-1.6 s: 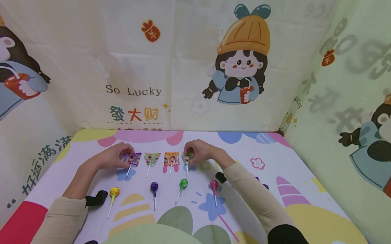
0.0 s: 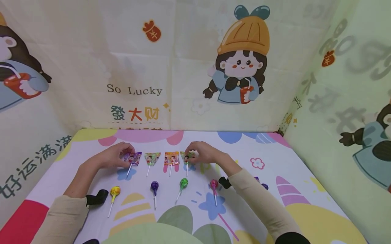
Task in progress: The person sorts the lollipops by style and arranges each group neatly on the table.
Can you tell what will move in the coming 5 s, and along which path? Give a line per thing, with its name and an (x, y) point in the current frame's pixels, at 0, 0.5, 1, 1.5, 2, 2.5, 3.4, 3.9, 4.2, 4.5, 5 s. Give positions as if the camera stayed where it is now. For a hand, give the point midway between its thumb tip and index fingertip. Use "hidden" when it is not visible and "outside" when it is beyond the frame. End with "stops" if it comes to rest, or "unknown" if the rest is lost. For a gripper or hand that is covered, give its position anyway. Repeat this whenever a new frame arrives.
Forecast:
right hand: (187, 159) (188, 157) (193, 162) (197, 170) (205, 175) (213, 178) (232, 179) (241, 181) (244, 183) (247, 184) (249, 187)

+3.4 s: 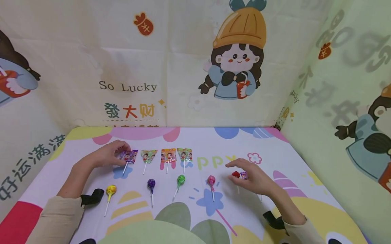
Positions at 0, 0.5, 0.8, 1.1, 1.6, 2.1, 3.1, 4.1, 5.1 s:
purple flat-wrapped lollipop: (244, 176) (244, 176) (244, 176) (244, 176) (244, 176) (249, 183) (247, 183) (248, 183) (249, 179)
right hand: (228, 175) (238, 178) (241, 179) (244, 180) (246, 183) (246, 182) (246, 181) (246, 182) (247, 178)

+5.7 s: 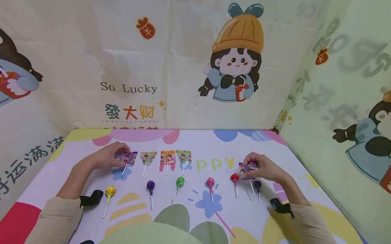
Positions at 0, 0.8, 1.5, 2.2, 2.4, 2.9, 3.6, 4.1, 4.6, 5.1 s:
purple flat-wrapped lollipop: (247, 170) (236, 163) (226, 159) (215, 156) (211, 156) (203, 156) stops
right hand: (245, 173) (233, 166) (222, 161) (211, 157) (206, 157) (199, 157) (196, 158) (196, 158) (198, 154) (199, 159)

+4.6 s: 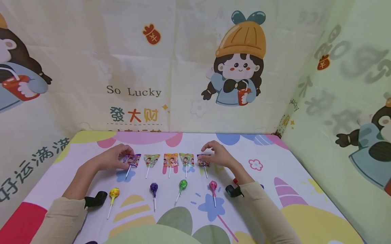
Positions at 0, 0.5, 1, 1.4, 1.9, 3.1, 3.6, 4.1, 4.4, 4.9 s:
yellow round lollipop: (114, 194) (114, 194) (114, 194) (114, 194) (114, 194) (114, 194) (115, 191) (116, 190) (121, 183) (121, 182)
left hand: (130, 163) (130, 163) (127, 163) (125, 166) (122, 182) (117, 194) (116, 196) (116, 195) (121, 187) (122, 186)
right hand: (201, 156) (202, 161) (196, 173) (188, 182) (171, 190) (151, 189) (151, 191) stops

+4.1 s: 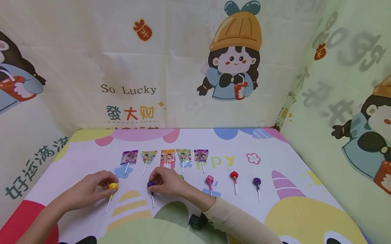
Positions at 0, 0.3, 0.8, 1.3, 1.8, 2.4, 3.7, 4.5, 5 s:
yellow round lollipop: (114, 187) (118, 180) stops
purple round lollipop: (150, 185) (151, 186) (152, 186) (151, 186) (152, 186) (142, 182) (129, 179) stops
left hand: (114, 192) (119, 184) stops
right hand: (147, 188) (148, 189) (148, 189) (149, 189) (149, 190) (139, 185) (125, 181) (131, 181) (145, 187)

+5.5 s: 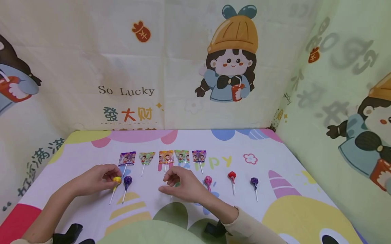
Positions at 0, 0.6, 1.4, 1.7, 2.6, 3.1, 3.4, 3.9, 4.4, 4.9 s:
green round lollipop: (177, 182) (177, 182) (178, 180) (178, 180) (178, 180) (178, 181) (177, 181) (171, 178) (158, 176) (146, 175)
right hand: (161, 188) (176, 183) (178, 182) (177, 182) (175, 183) (176, 184) (175, 184) (168, 181) (155, 178) (143, 178)

